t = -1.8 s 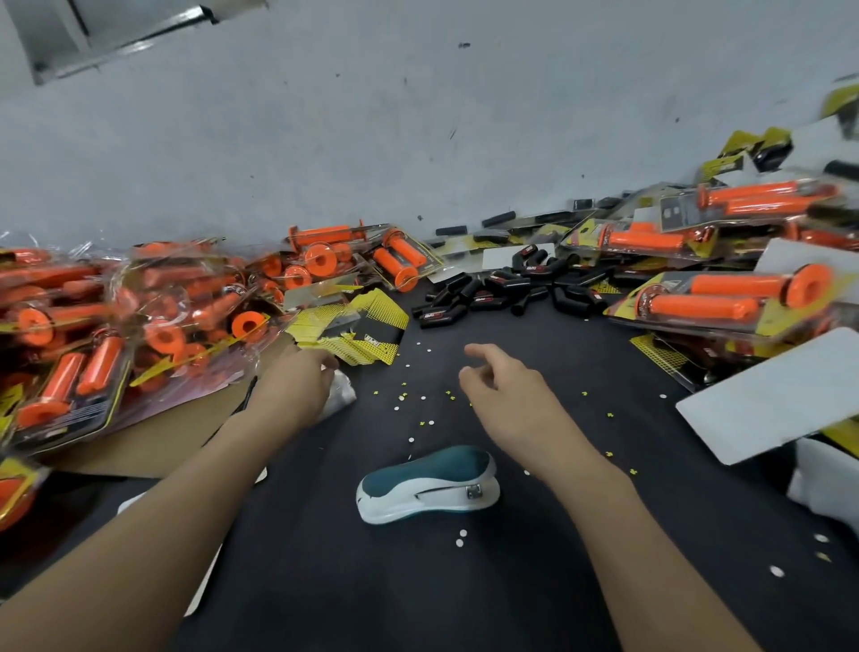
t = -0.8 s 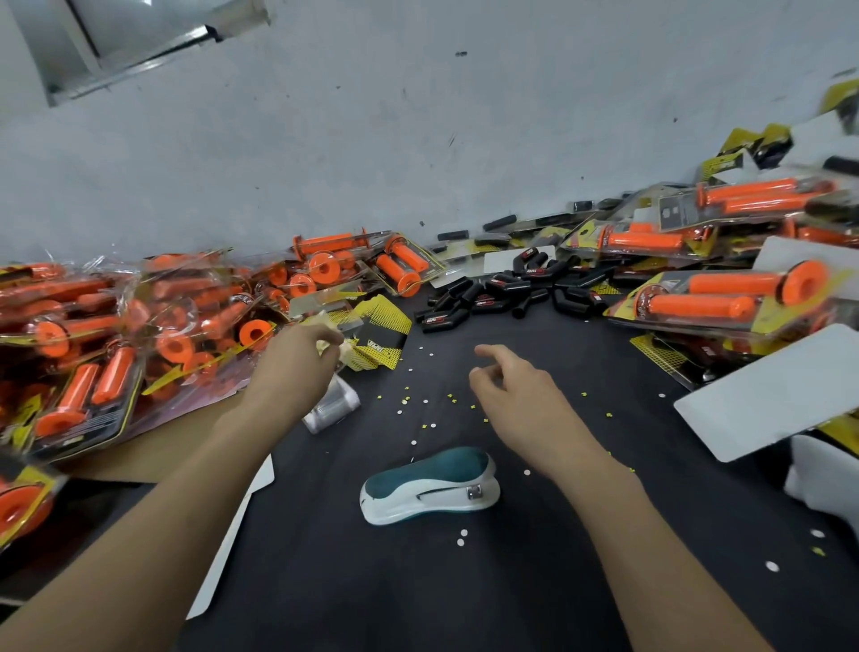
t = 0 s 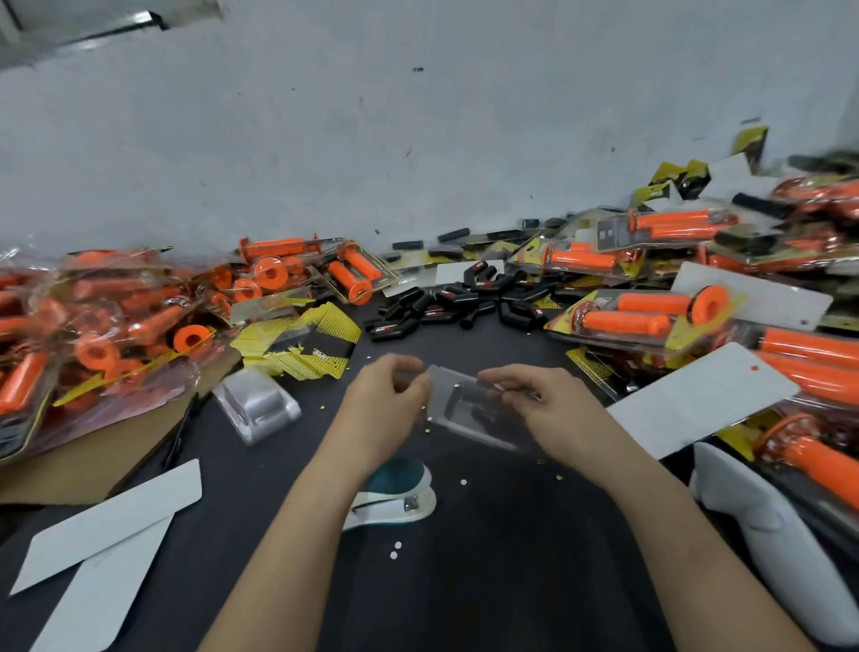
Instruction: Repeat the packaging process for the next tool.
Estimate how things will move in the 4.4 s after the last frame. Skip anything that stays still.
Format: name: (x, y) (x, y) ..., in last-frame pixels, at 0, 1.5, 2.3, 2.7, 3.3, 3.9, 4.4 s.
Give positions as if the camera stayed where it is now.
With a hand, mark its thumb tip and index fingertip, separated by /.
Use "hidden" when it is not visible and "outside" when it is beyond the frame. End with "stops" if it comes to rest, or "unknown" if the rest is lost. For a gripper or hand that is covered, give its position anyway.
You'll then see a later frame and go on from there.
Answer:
clear plastic blister shell: (481, 410) (512, 447) (512, 447) (512, 447) (512, 447) (531, 454) (505, 453)
black angled plastic part: hidden (394, 326) (478, 358) (488, 360) (503, 405) (528, 453) (521, 458)
left hand: (427, 374)/(422, 362) (384, 340)/(378, 331) (444, 360)/(458, 348) (456, 352)/(467, 352) (482, 395)/(486, 377) (511, 441)/(506, 426) (486, 399)/(481, 401)
right hand: (509, 392)/(475, 378) (523, 378)/(501, 372) (512, 347)/(497, 342) (516, 346)/(503, 348) (561, 344)/(543, 345) (564, 413)/(532, 389) (544, 387)/(528, 374)

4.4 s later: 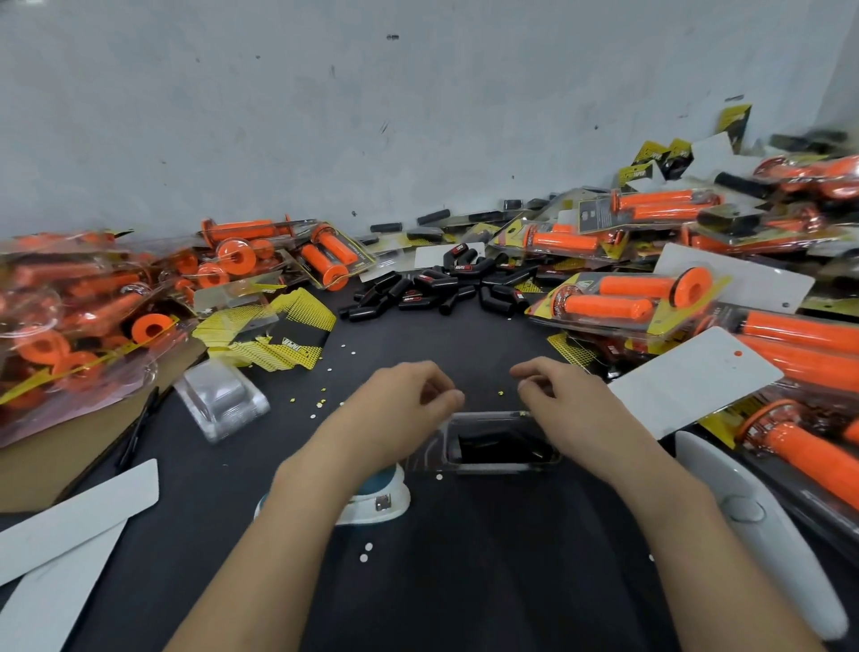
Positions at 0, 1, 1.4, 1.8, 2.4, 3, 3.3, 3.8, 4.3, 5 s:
clear plastic blister shell: (486, 444) (486, 444) (486, 444) (486, 444) (486, 444) (486, 444) (486, 444) (486, 444) (486, 444) (469, 434)
yellow and black backing card with white back: hidden (287, 325) (408, 310) (454, 334) (434, 345) (403, 368) (394, 370) (406, 375) (401, 369) (416, 412)
left hand: (462, 389)/(458, 392) (292, 348)/(308, 336) (352, 300)/(352, 329) (337, 318)/(349, 314) (361, 352)/(362, 320) (340, 391)/(348, 365) (334, 406)/(346, 375) (332, 388)/(338, 367) (378, 379)/(367, 365) (372, 420)/(385, 419)
right hand: (523, 375)/(507, 362) (502, 359)/(483, 350) (490, 304)/(492, 287) (501, 333)/(489, 328) (481, 342)/(473, 344) (444, 359)/(432, 362) (436, 360)/(424, 363) (442, 362)/(433, 363) (443, 363)/(432, 365) (479, 401)/(465, 397)

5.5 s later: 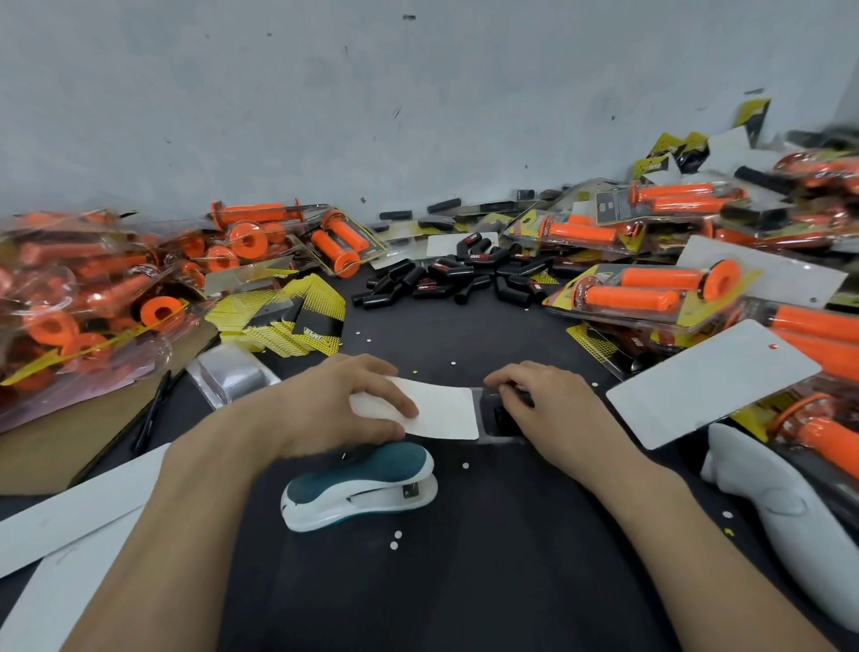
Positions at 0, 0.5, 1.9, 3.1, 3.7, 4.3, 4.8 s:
clear plastic blister shell: (494, 415) (488, 410) (504, 409) (494, 328) (534, 449) (504, 466) (478, 470)
black angled plastic part: (510, 414) (510, 414) (544, 414) (497, 325) (533, 447) (503, 460) (478, 462)
yellow and black backing card with white back: (423, 409) (410, 399) (458, 407) (498, 346) (542, 469) (509, 490) (479, 494)
teal and white stapler: (358, 487) (358, 487) (358, 487) (358, 487) (358, 487) (373, 485) (378, 479)
left hand: (408, 430)/(421, 417) (396, 424)/(412, 415) (391, 395)/(388, 420) (406, 352)/(405, 355) (389, 369)/(406, 365) (411, 362)/(428, 400) (418, 381)/(427, 412)
right hand: (505, 385)/(483, 384) (502, 380)/(481, 377) (574, 362)/(555, 337) (575, 323)/(554, 343) (566, 420)/(555, 401) (534, 434)/(526, 419) (510, 435)/(501, 417)

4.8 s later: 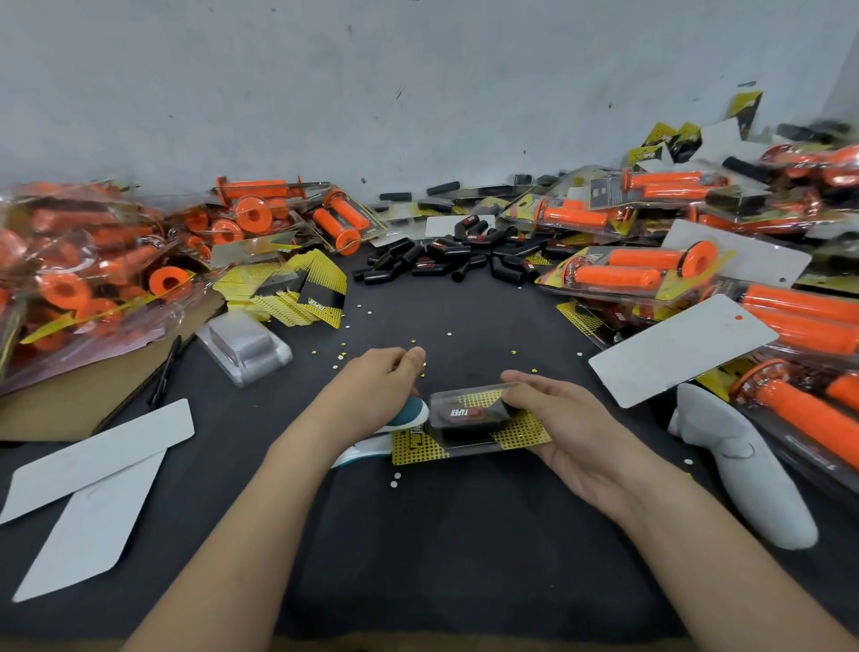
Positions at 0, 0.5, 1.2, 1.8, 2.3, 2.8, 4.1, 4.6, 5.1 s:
black angled plastic part: (470, 415) (468, 413) (466, 420) (451, 436) stops
yellow and black backing card with white back: (471, 428) (471, 427) (470, 432) (445, 433) (445, 433) (445, 433) (531, 295) (709, 233) outside
teal and white stapler: (378, 430) (380, 432) (381, 432) (373, 428) (355, 440) (375, 428) (383, 428) stops
left hand: (416, 344)/(424, 374) (416, 362)/(430, 379) (407, 371)/(419, 385) (409, 389)/(416, 377) unknown
right hand: (499, 392)/(492, 378) (496, 390)/(489, 375) (493, 394)/(486, 382) (412, 337)/(398, 316) (330, 366)/(338, 395) (413, 324)/(393, 313) (576, 285)/(555, 287) (786, 224)/(749, 221) (809, 227)/(758, 239)

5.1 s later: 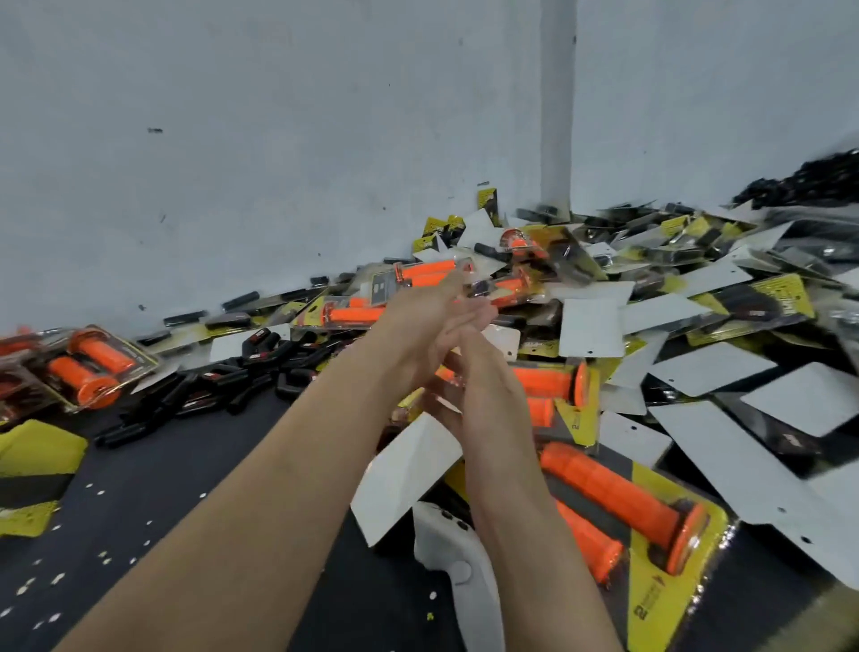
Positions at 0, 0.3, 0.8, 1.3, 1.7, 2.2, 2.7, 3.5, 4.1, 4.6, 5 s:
clear plastic blister shell: hidden outside outside outside outside outside (79, 485) (186, 575) (213, 565) stops
black angled plastic part: hidden hidden hidden hidden hidden hidden hidden hidden (127, 412) (154, 393) (153, 427)
left hand: (464, 273)/(468, 293) (242, 383)/(254, 402) outside outside outside outside (92, 484)/(116, 473) (129, 584)/(140, 534) (106, 429)/(104, 407) (124, 393)/(135, 383) (103, 434)/(125, 403)
right hand: (450, 338)/(449, 337) (218, 438)/(216, 442) (100, 544)/(107, 530) (100, 554)/(104, 542) (107, 553)/(110, 540) (99, 540)/(101, 525) (195, 474)/(172, 439) (229, 521)/(195, 531) (234, 472)/(226, 472) (255, 452)/(244, 448) (183, 438)/(202, 397)

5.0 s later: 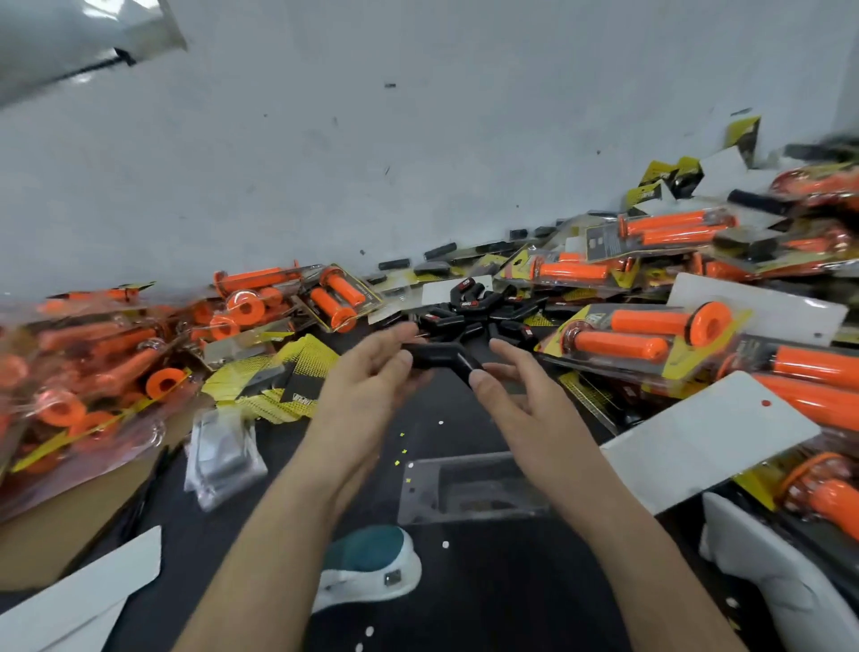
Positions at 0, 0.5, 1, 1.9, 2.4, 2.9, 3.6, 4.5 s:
clear plastic blister shell: (472, 489) (472, 489) (472, 489) (501, 492) (498, 490) (471, 491) stops
black angled plastic part: (443, 356) (447, 412) (437, 395) (495, 484) (498, 495) (488, 497) stops
left hand: (405, 355)/(418, 331) (402, 409)/(409, 382) (410, 402)/(413, 377) (480, 471)/(477, 456) (480, 466)/(474, 462) (358, 428)/(360, 438) (394, 397)/(390, 405) (363, 400)/(351, 401)
right hand: (473, 371)/(479, 336) (457, 435)/(444, 384) (467, 411)/(455, 381) (541, 446)/(520, 418) (545, 451)/(514, 421) (531, 435)/(514, 416) (515, 412)/(501, 399) (497, 397)/(476, 382)

